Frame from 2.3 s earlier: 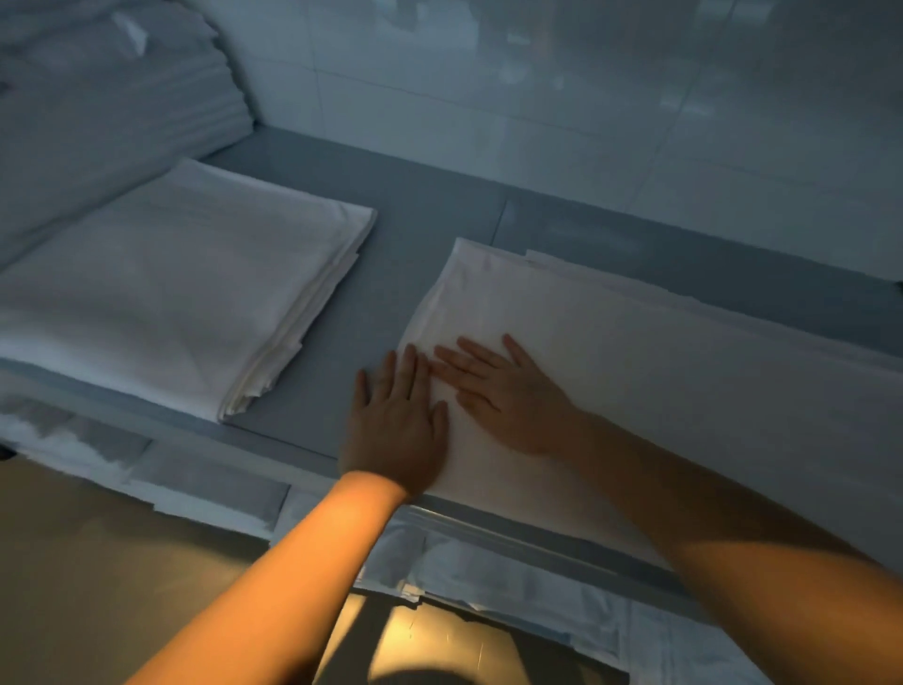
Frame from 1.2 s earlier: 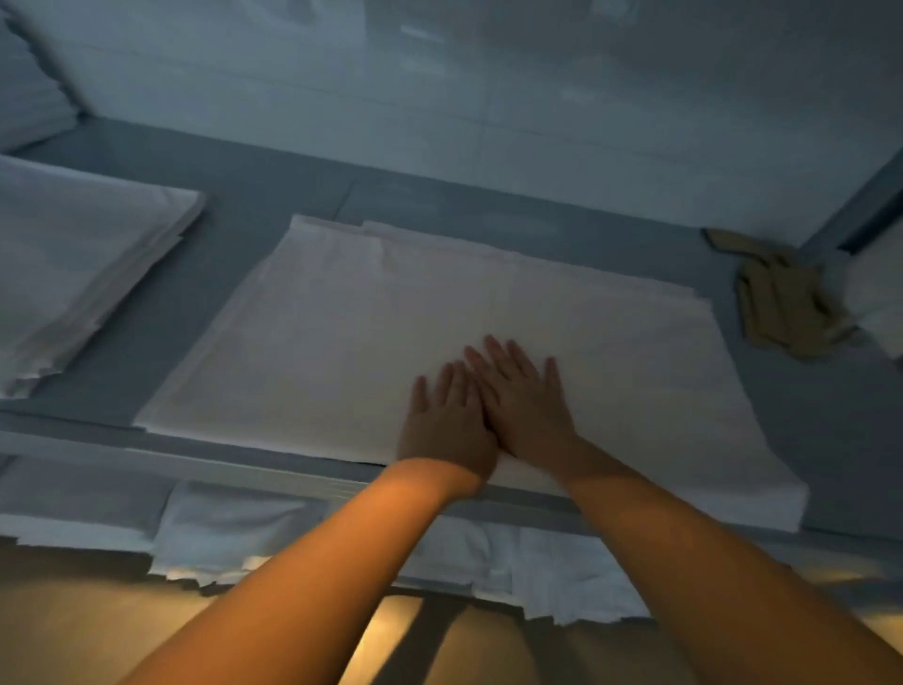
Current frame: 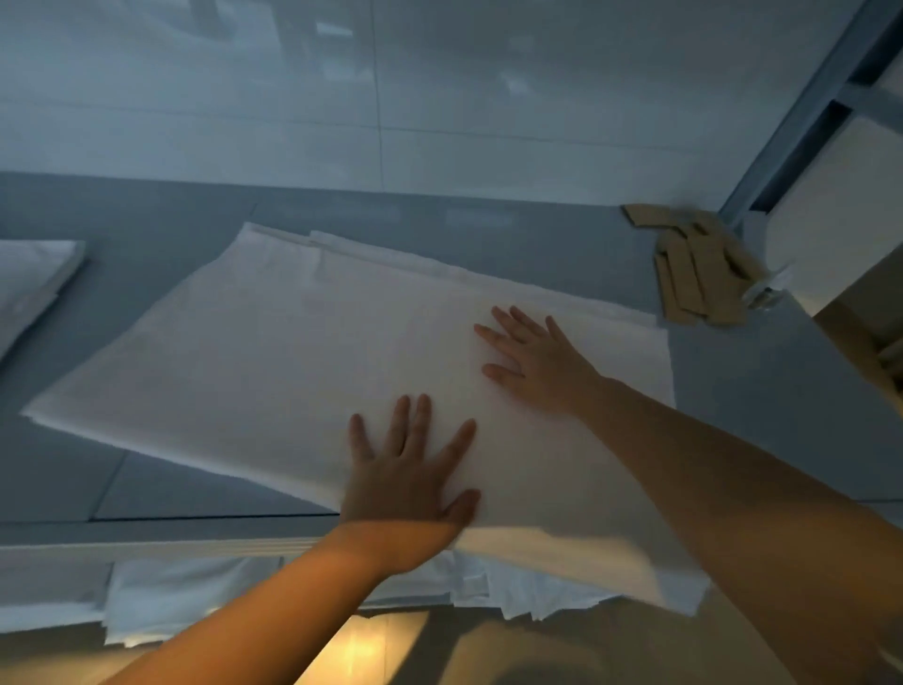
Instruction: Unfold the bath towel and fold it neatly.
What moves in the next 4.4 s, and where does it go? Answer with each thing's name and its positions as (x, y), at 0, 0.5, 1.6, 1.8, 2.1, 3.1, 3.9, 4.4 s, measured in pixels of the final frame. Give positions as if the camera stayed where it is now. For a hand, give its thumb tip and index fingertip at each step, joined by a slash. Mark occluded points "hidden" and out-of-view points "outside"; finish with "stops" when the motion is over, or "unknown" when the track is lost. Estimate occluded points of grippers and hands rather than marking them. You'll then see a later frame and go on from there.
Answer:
white bath towel: (409, 381) (443, 402) (449, 360) (457, 359) (457, 359) (481, 462) hidden (466, 461)
left hand: (476, 484)/(471, 412) (388, 434)/(418, 396) (384, 380)/(371, 339) (380, 384)/(375, 346) (357, 460)/(353, 403) outside unknown
right hand: (485, 363)/(479, 322) (476, 369)/(479, 326) (467, 360)/(480, 327) (408, 397)/(418, 357) (508, 445)/(526, 399) outside/(687, 647) unknown

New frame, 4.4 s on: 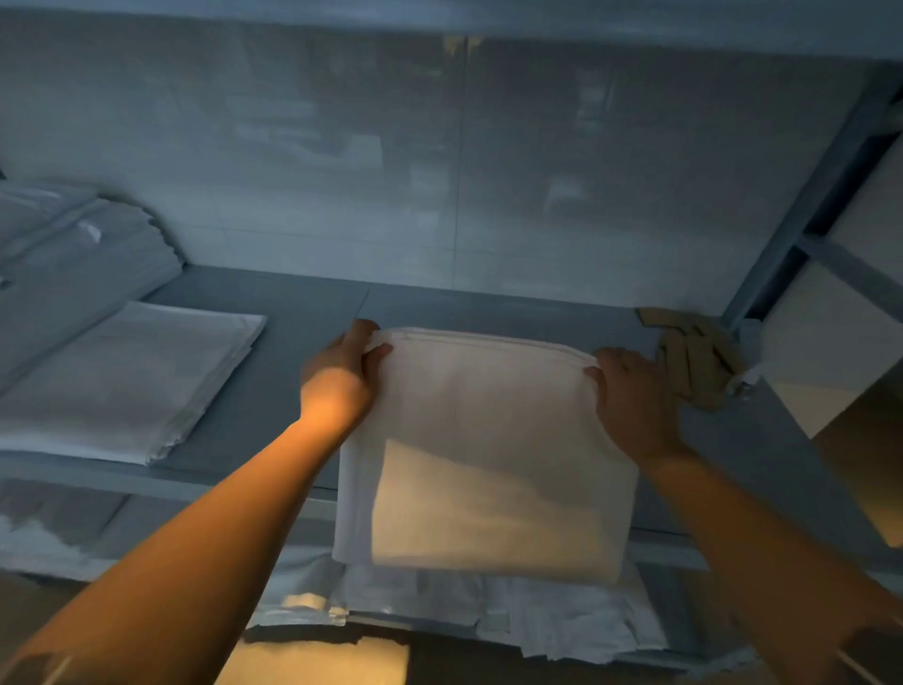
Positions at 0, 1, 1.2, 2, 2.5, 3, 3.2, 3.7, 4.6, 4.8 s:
white bath towel: (487, 452) (469, 465) (476, 459) (468, 455) (464, 412) (469, 411) (469, 411) (466, 409) (453, 417) (433, 430)
left hand: (378, 339)/(370, 331) (397, 375)/(400, 361) (442, 400)/(450, 390) (432, 413)/(420, 382) (428, 382)/(417, 359) (407, 418)/(406, 395) (408, 420)/(402, 391) (417, 427)/(401, 395) (397, 386)/(360, 369) (378, 410)/(333, 394)
right hand: (599, 367)/(604, 367) (537, 387)/(543, 382) (483, 403)/(479, 391) (496, 423)/(509, 397) (470, 391)/(478, 370) (406, 434)/(409, 408) (460, 434)/(467, 408) (480, 412)/(492, 389) (432, 420)/(443, 393) (455, 447)/(471, 416)

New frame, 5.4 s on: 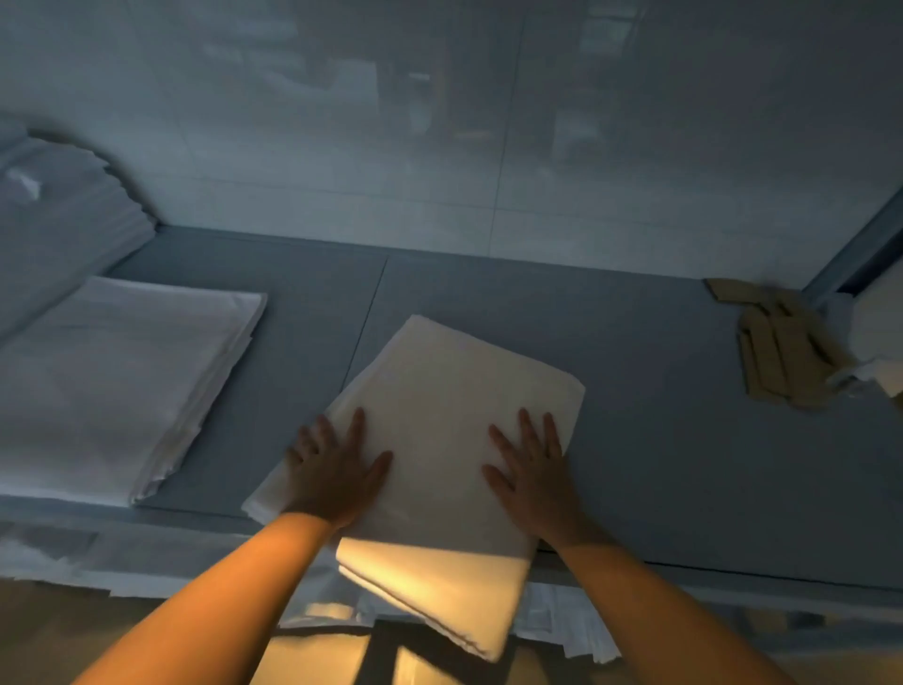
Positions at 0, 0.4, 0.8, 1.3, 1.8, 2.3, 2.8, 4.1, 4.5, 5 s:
white bath towel: (437, 466) (387, 447) (370, 468) (367, 489) (353, 487) (163, 375) (45, 354) (259, 398) (330, 403) (326, 402)
left hand: (386, 448)/(357, 404) (343, 428)/(319, 388) (319, 449)/(309, 401) (290, 458)/(302, 428) (264, 434)/(290, 402) (62, 349)/(91, 308) outside (198, 394)/(197, 358) (267, 402)/(270, 374) (279, 420)/(256, 374)
right hand: (487, 466)/(494, 425) (438, 431)/(455, 396) (444, 467)/(482, 436) (450, 503)/(487, 452) (442, 490)/(464, 442) (269, 380)/(290, 330) (133, 348)/(160, 310) (323, 413)/(354, 377) (388, 408)/(397, 378) (392, 417)/(408, 380)

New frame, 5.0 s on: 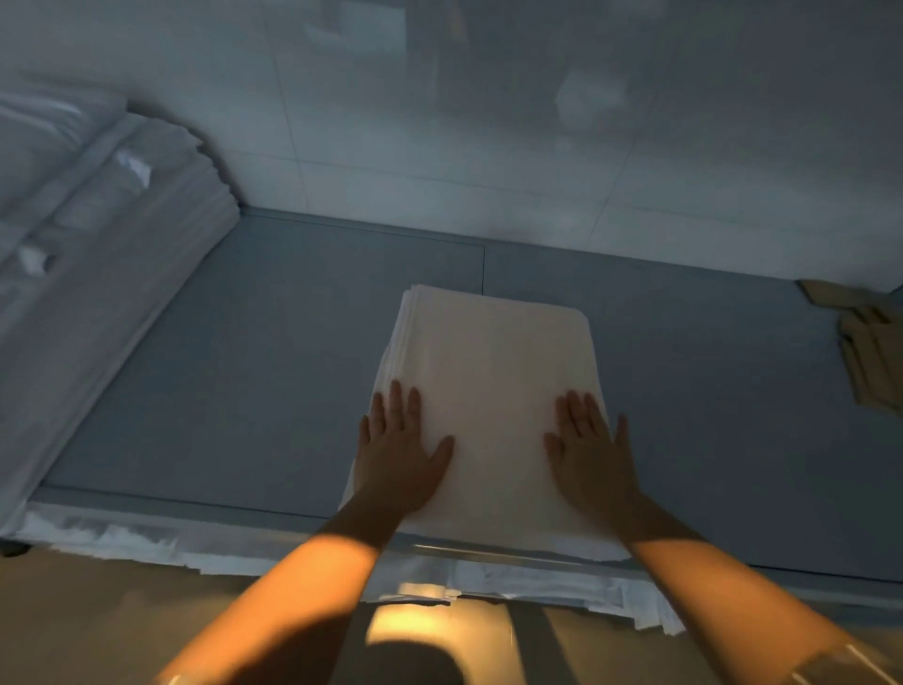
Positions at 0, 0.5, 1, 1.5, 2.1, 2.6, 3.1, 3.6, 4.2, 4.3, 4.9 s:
white bath towel: (491, 417) (491, 417) (482, 425) (501, 406) (501, 406) (501, 406) (501, 406) (501, 406) (501, 406) (501, 406) (508, 407)
left hand: (448, 434)/(411, 385) (419, 438)/(378, 434) (416, 435)/(386, 452) (456, 460)/(425, 410) (461, 524)/(457, 432) (580, 533)/(581, 458) (582, 506)/(578, 439) (560, 529)/(572, 463) (611, 539)/(594, 459) (626, 508)/(570, 440) (479, 425)/(433, 386)
right hand: (552, 431)/(561, 393) (370, 397)/(365, 395) (403, 298)/(417, 313) (429, 432)/(427, 386) (572, 544)/(583, 455) (611, 539)/(598, 472) (623, 505)/(625, 469) (608, 503)/(613, 513) (647, 467)/(634, 452) (605, 453)/(580, 429) (566, 412)/(586, 375)

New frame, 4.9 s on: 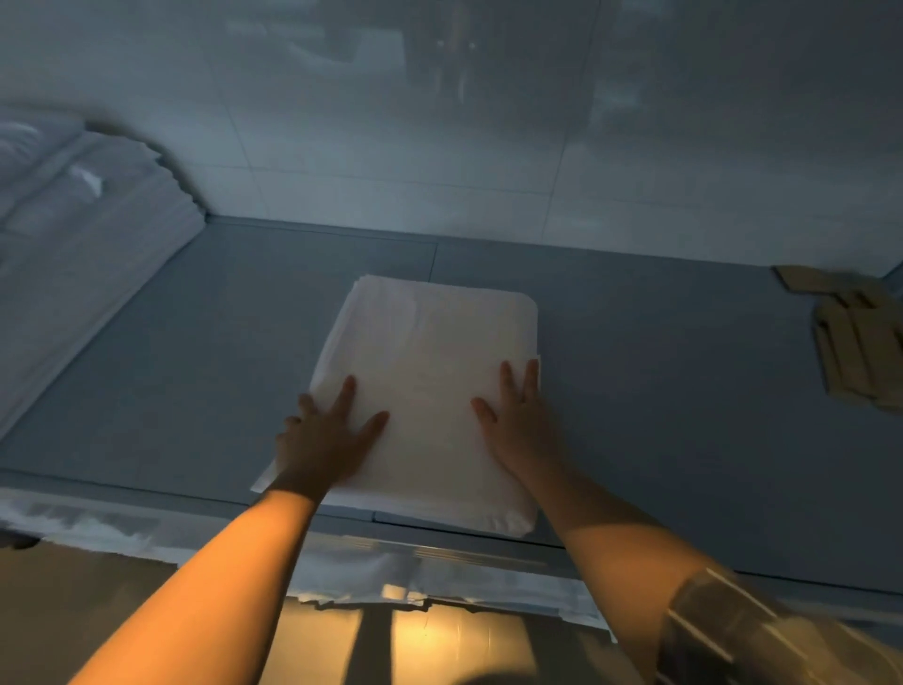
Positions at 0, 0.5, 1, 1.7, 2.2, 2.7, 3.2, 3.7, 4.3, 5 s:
white bath towel: (423, 395) (430, 428) (427, 440) (418, 521) (560, 604) outside hidden hidden hidden hidden
left hand: (383, 411)/(347, 374) (379, 421)/(341, 378) (373, 435)/(348, 375) (361, 475)/(348, 425) (488, 505)/(502, 459) outside unknown
right hand: (479, 399)/(506, 362) (492, 438)/(541, 398) (490, 446)/(543, 402) (507, 530)/(536, 478) (678, 671)/(713, 617) outside unknown

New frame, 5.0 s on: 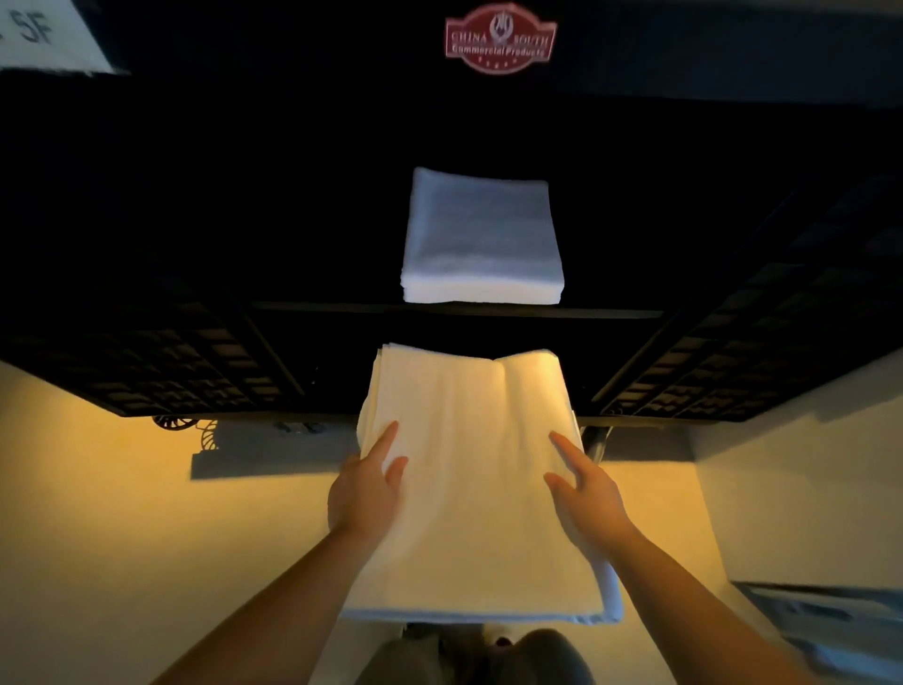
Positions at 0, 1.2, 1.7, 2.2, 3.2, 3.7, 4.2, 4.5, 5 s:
white bath towel: (473, 483) (471, 386) (468, 386) (468, 383) (466, 348) stops
left hand: (399, 452)/(388, 418) (428, 383)/(430, 369) (428, 463)/(450, 423) (426, 458)/(441, 420) (455, 359)/(442, 337) (452, 361)/(426, 339) (453, 360)/(428, 338) (447, 361)/(436, 340) (443, 402)/(422, 381)
right hand: (553, 469)/(555, 431) (507, 380)/(516, 363) (470, 457)/(473, 418) (492, 466)/(472, 420) (490, 351)/(494, 333) (441, 322)/(438, 304) (472, 349)/(478, 329) (474, 375)/(480, 354) (504, 396)/(522, 378)

